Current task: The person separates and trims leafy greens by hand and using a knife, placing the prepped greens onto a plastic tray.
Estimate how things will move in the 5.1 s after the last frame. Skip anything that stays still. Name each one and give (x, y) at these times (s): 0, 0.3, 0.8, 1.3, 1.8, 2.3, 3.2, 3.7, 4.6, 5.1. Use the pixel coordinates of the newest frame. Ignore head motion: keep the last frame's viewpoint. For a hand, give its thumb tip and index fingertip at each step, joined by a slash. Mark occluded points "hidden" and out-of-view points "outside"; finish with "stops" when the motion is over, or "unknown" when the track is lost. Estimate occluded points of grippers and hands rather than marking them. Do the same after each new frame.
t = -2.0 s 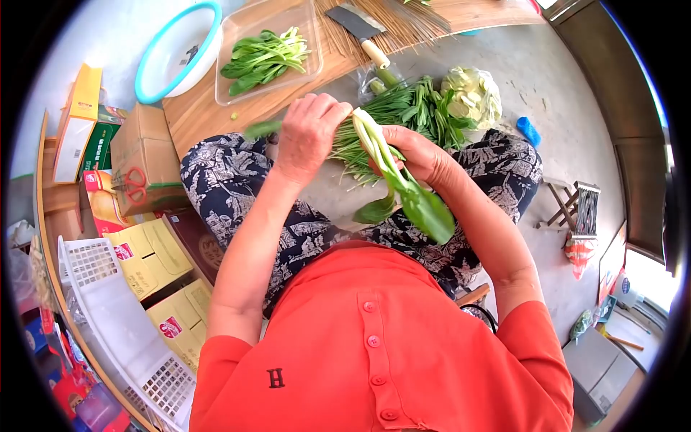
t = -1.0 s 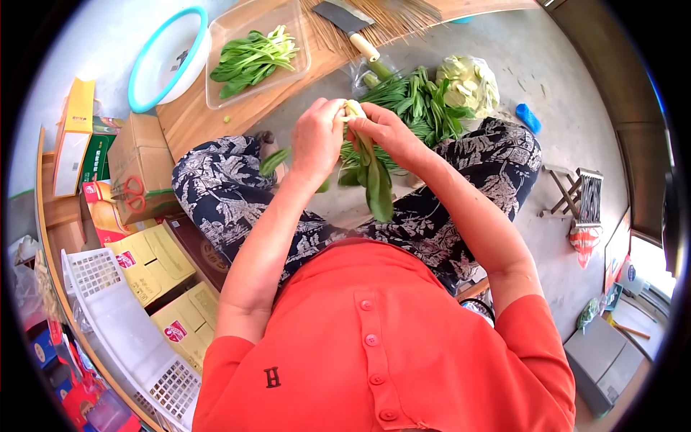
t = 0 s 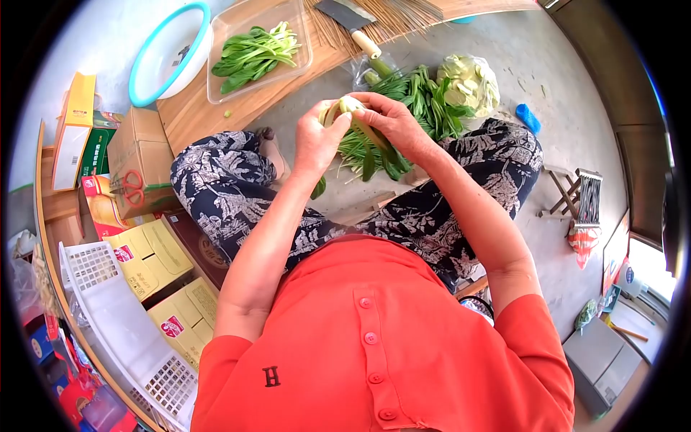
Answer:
bok choy with broad leaves: (365, 130) (364, 133) (362, 136) (356, 129) (336, 126) (356, 130) (355, 138) (341, 142) (343, 119) (346, 141)
left hand: (349, 114)/(345, 107) (340, 116)/(339, 104) (339, 109)/(332, 108) (347, 117)/(343, 105) (325, 117)/(334, 111) (359, 120)/(352, 113) (347, 110)/(356, 111) (350, 113)/(348, 118) (342, 120)/(346, 110) (347, 107)/(350, 103)
right hand: (357, 110)/(347, 101) (358, 114)/(352, 110) (360, 114)/(355, 103) (359, 118)/(361, 109) (358, 115)/(353, 118) (366, 110)/(364, 118) (368, 104)/(347, 122) (355, 118)/(353, 128) (372, 108)/(369, 127) (365, 103)/(354, 116)

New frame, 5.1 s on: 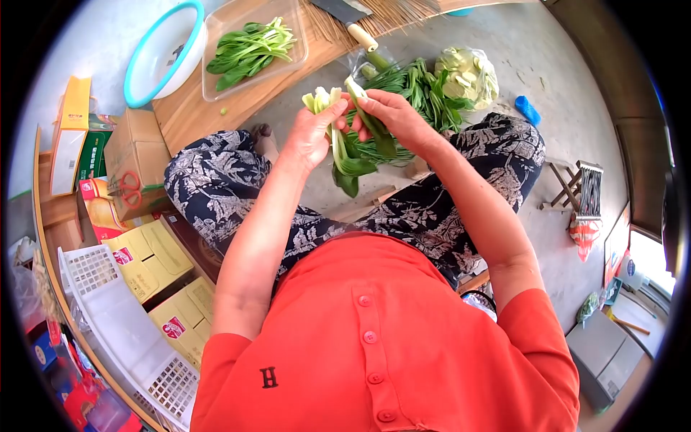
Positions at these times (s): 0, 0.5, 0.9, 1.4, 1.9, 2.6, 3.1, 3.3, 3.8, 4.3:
bok choy with broad leaves: (343, 135) (338, 137) (296, 86) (239, 48) (245, 51) stops
bok choy with thick pale base: hidden hidden hidden hidden (443, 94) (431, 97) (394, 106) (385, 100) (359, 127) (349, 112)
slender bok choy: hidden hidden hidden hidden hidden (426, 111) (402, 115) (400, 101) (382, 96) hidden
left hand: (344, 101)/(346, 97) (338, 102)/(337, 100) (300, 69)/(300, 62) (271, 45)/(268, 23) (268, 73)/(271, 55) (297, 70)/(301, 56) (299, 82)/(303, 71) (312, 86)/(319, 78) (333, 91)/(348, 85) (341, 85)/(346, 76)
right hand: (362, 96)/(351, 109) (347, 119)/(358, 113) (354, 110)/(352, 98) (360, 133)/(357, 130) (430, 99)/(437, 96) (420, 99)/(431, 102) (385, 108)/(395, 113) (381, 101)/(383, 108) (364, 107)/(341, 127) (360, 85)/(345, 85)

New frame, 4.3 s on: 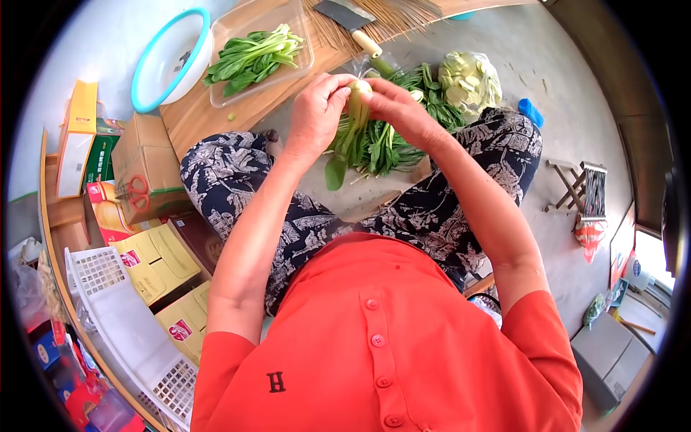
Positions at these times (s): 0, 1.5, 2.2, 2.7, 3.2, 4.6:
bok choy with thick pale base: (356, 117) (380, 115) (369, 130) (352, 134) (370, 134) (484, 58)
left hand: (348, 90)/(352, 82) (330, 85)/(342, 88) (336, 133)/(346, 132) (334, 128)/(340, 117) (226, 255)/(221, 246) (345, 119)/(349, 110)
right hand: (366, 91)/(352, 90) (370, 93)/(366, 93) (356, 128)/(356, 123) (331, 145)/(328, 140) (356, 126)/(358, 127) (482, 30)/(487, 39)

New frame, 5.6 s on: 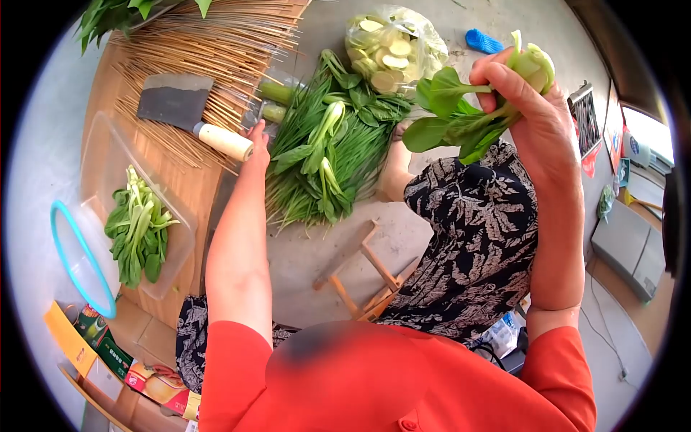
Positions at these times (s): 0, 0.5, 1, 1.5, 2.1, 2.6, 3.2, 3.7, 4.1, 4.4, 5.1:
bok choy with thick pale base: (488, 103) (522, 93) (521, 101) (423, 102) (353, 122) (313, 289) (313, 295) (322, 295) (322, 291) (300, 304) (310, 333)
single bok choy leaf: hidden hidden hidden hidden hidden hidden hidden (254, 369) (171, 334) (178, 347) (192, 362)
left hand: (263, 123)/(237, 130) (307, 168)/(300, 159) (323, 234)/(312, 218) (385, 306)/(392, 302) (374, 287)/(374, 274) (305, 321)/(289, 302) (296, 305)/(285, 286) (244, 339)/(242, 327) (169, 321)/(159, 314) (188, 329)/(175, 322) (266, 334)/(253, 321)
right hand: (495, 68)/(483, 71) (543, 50)/(524, 52) (550, 52)/(535, 54) (464, 10)/(440, 17) (335, 61)/(334, 67) (284, 290)/(285, 275) (293, 314)/(286, 304) (299, 301)/(292, 283) (298, 291)/(298, 281) (286, 303)/(263, 281) (285, 340)/(264, 314)

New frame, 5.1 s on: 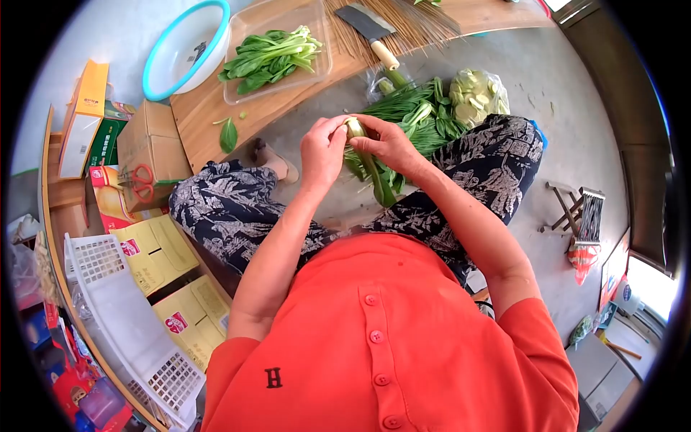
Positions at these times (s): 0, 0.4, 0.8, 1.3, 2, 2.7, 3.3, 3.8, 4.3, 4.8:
bok choy with thick pale base: (367, 157) (373, 164) (371, 157) (370, 157) (370, 144) (362, 151) (360, 151) (354, 143) (355, 145) (358, 147)
left hand: (344, 128)/(344, 115) (345, 126)/(347, 125) (363, 128)/(355, 125) (351, 135)/(349, 121) (327, 114)/(338, 116) (354, 127)/(348, 116) (343, 124)/(344, 115) (345, 130)/(347, 124) (346, 131)/(350, 123) (364, 128)/(355, 128)
right hand: (351, 142)/(349, 122) (363, 138)/(351, 140) (357, 141)/(359, 122) (361, 137)/(359, 129) (372, 115)/(360, 108) (358, 131)/(357, 120) (361, 130)/(358, 136) (356, 133)/(357, 128) (360, 129)/(362, 127) (369, 115)/(374, 117)

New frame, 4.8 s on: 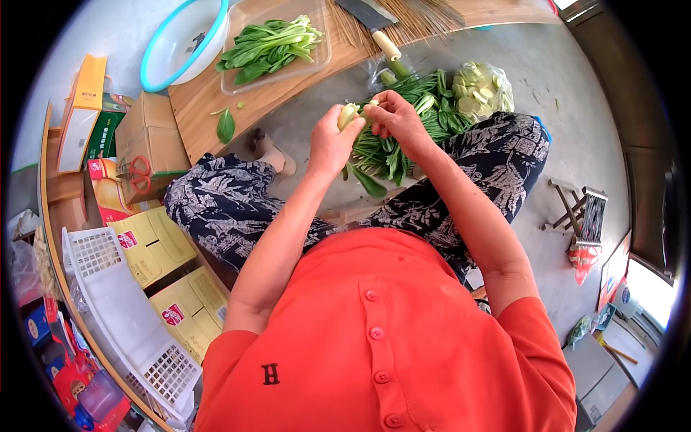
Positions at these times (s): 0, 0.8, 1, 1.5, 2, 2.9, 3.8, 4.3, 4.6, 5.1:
bok choy with thick pale base: (356, 138) (358, 148) (361, 149) (359, 148) (358, 155) (352, 143) (336, 167) (233, 35) (267, 32) (255, 42)
left hand: (362, 119)/(353, 120) (359, 124)/(356, 115) (358, 123)/(357, 116) (355, 125)/(361, 116) (356, 136)/(355, 134) (372, 121)/(366, 118) (360, 136)/(352, 142) (264, 27)/(269, 22) (285, 22)/(288, 15) (334, 127)/(333, 106)
right hand: (368, 106)/(373, 108) (367, 107)/(359, 114) (368, 108)/(362, 115) (372, 104)/(368, 112) (367, 125)/(370, 128) (374, 108)/(371, 108) (366, 136)/(368, 135) (376, 130)/(378, 124) (372, 133)/(374, 128) (343, 120)/(341, 113)

